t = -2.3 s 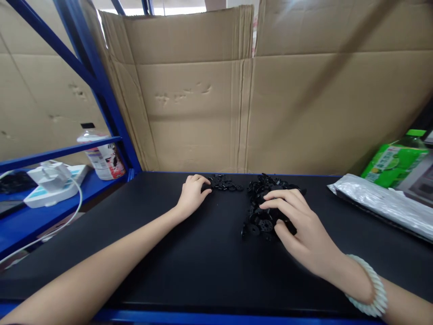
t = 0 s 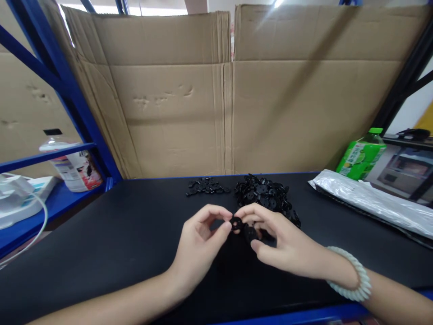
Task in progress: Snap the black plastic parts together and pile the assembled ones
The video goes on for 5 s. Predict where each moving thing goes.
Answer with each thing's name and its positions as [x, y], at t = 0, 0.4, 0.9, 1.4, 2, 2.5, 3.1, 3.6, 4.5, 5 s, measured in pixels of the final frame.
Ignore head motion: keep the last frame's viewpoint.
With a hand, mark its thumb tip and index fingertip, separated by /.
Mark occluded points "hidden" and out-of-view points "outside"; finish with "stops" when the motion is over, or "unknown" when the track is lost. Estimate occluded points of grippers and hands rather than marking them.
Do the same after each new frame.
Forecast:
black plastic snap part: [242, 227] [253, 216] hidden hidden hidden hidden hidden hidden hidden hidden
black plastic snap part: hidden hidden hidden [200, 195] [197, 188] [213, 196] [239, 237] [245, 250] hidden hidden
left hand: [231, 224]/[232, 220] [198, 197]/[201, 193] [196, 198]/[197, 196] [202, 194]/[206, 190] [199, 186]/[198, 184] [213, 194]/[212, 190] [237, 241]/[247, 231] [246, 253]/[259, 246] [226, 236]/[228, 224] [236, 235]/[239, 232]
right hand: [254, 243]/[236, 221] [264, 219]/[249, 213] [242, 295]/[217, 288] [208, 303]/[183, 289] [211, 266]/[207, 272] [262, 176]/[261, 178] [238, 236]/[229, 242] [246, 258]/[231, 255] [271, 190]/[268, 179] [274, 184]/[264, 176]

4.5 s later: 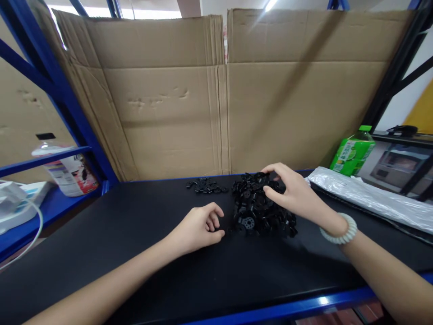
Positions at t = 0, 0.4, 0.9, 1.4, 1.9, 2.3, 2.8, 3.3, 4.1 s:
black plastic snap part: hidden hidden hidden [198, 199] [224, 209] [237, 238] [240, 240] [240, 243] [239, 214]
left hand: [224, 233]/[225, 222] [233, 232]/[236, 229] [207, 204]/[208, 194] [203, 200]/[201, 200] [225, 215]/[224, 203] [241, 245]/[246, 236] [245, 249]/[246, 237] [244, 250]/[252, 242] [227, 213]/[228, 205]
right hand: [266, 187]/[262, 177] [268, 181]/[259, 173] [253, 222]/[239, 219] [241, 283]/[218, 288] [235, 251]/[221, 227] [233, 236]/[220, 219] [239, 243]/[219, 232] [238, 251]/[217, 235] [251, 222]/[237, 204]

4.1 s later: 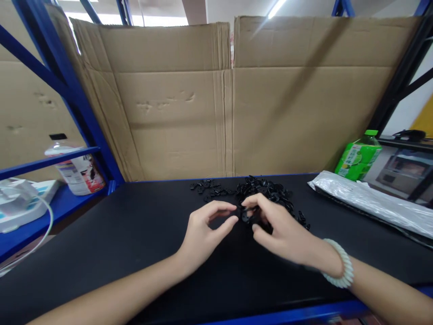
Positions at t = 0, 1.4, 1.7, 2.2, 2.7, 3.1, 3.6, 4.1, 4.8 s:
black plastic snap part: hidden [245, 238] [248, 239] [253, 216] hidden hidden hidden hidden hidden
black plastic snap part: hidden hidden hidden hidden hidden [210, 205] [241, 226] [247, 237] [247, 238]
left hand: [233, 215]/[234, 207] [252, 250]/[250, 229] [249, 246]/[254, 234] [229, 214]/[231, 206] [220, 212]/[221, 198] [214, 209]/[216, 202] [237, 232]/[243, 217] [252, 251]/[253, 232] [247, 245]/[248, 247]
right hand: [257, 225]/[244, 206] [245, 238]/[230, 233] [246, 238]/[237, 246] [258, 221]/[247, 207] [269, 191]/[262, 188] [262, 205]/[255, 208] [246, 228]/[235, 213] [247, 236]/[226, 225] [246, 232]/[229, 234]

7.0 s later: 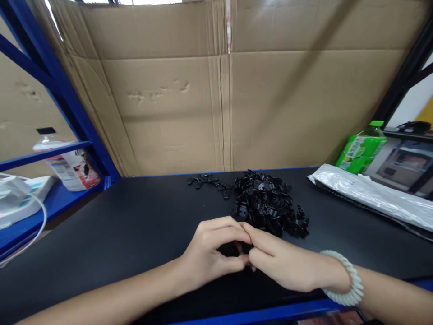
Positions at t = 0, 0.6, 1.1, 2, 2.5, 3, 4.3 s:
pile of black plastic parts: [267, 202] [267, 202] [269, 204] [280, 207] [276, 201] stops
black plastic snap part: [245, 247] [249, 199] hidden hidden hidden hidden hidden
black plastic snap part: hidden hidden hidden hidden hidden [225, 190] [237, 226]
left hand: [252, 255]/[258, 248] [240, 194]/[241, 190] [250, 205]/[238, 185] [278, 196]/[253, 180] [232, 187]/[234, 181] [224, 186]/[229, 185] [241, 235]/[242, 223]
right hand: [251, 254]/[234, 252] [258, 209]/[242, 191] [281, 174]/[268, 167] [288, 167]/[281, 163] outside/[208, 266] [235, 266]/[218, 243] [240, 234]/[233, 223]

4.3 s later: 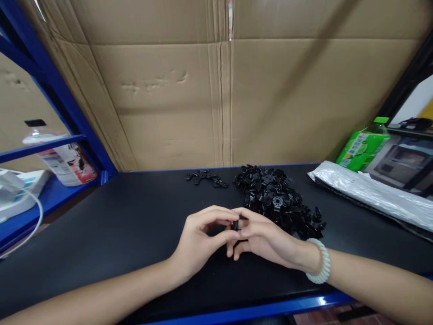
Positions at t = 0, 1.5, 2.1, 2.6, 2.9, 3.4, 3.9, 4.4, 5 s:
black plastic snap part: hidden hidden [225, 213] [236, 227] [237, 233] [239, 234] [236, 212] [260, 185] hidden
left hand: [239, 234]/[241, 222] [228, 210]/[226, 187] [228, 216]/[228, 212] [236, 233]/[244, 221] [236, 237]/[248, 225] [240, 237]/[245, 240] [229, 208]/[227, 214] [229, 207]/[229, 193] [220, 213]/[228, 211]
right hand: [238, 233]/[231, 221] [255, 217]/[232, 203] [241, 249]/[226, 253] [238, 224]/[232, 212] [238, 238]/[222, 220] [239, 237]/[222, 226] [242, 221]/[228, 206] [257, 192]/[253, 175] [242, 238]/[233, 235]

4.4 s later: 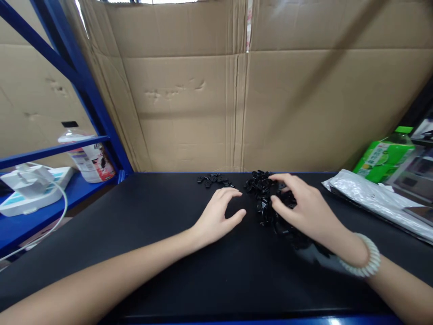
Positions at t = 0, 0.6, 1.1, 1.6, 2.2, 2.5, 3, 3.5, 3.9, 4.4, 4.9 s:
pile of black plastic parts: [281, 206] [281, 206] [281, 206] [281, 206] [281, 206] [281, 206] [281, 206] [292, 212] [294, 210] [301, 215] [301, 215]
black plastic snap part: hidden [235, 217] [250, 229] [255, 237] [258, 244] [259, 241] [271, 194] hidden hidden hidden hidden
left hand: [243, 211]/[242, 197] [233, 217]/[241, 216] [253, 241]/[258, 222] [259, 248]/[265, 233] [262, 253]/[272, 240] [253, 238]/[264, 233] [239, 213]/[240, 197] [265, 191]/[249, 178] [265, 187]/[256, 178] [215, 187]/[214, 180] [218, 190]/[217, 183]
right hand: [273, 198]/[268, 181] [258, 245]/[249, 240] [252, 235]/[248, 234] [256, 243]/[245, 225] [258, 255]/[236, 227] [257, 251]/[236, 221] [277, 204]/[261, 181] [310, 161]/[305, 158] [295, 168]/[292, 166] [329, 154]/[317, 152] [263, 248]/[251, 239]

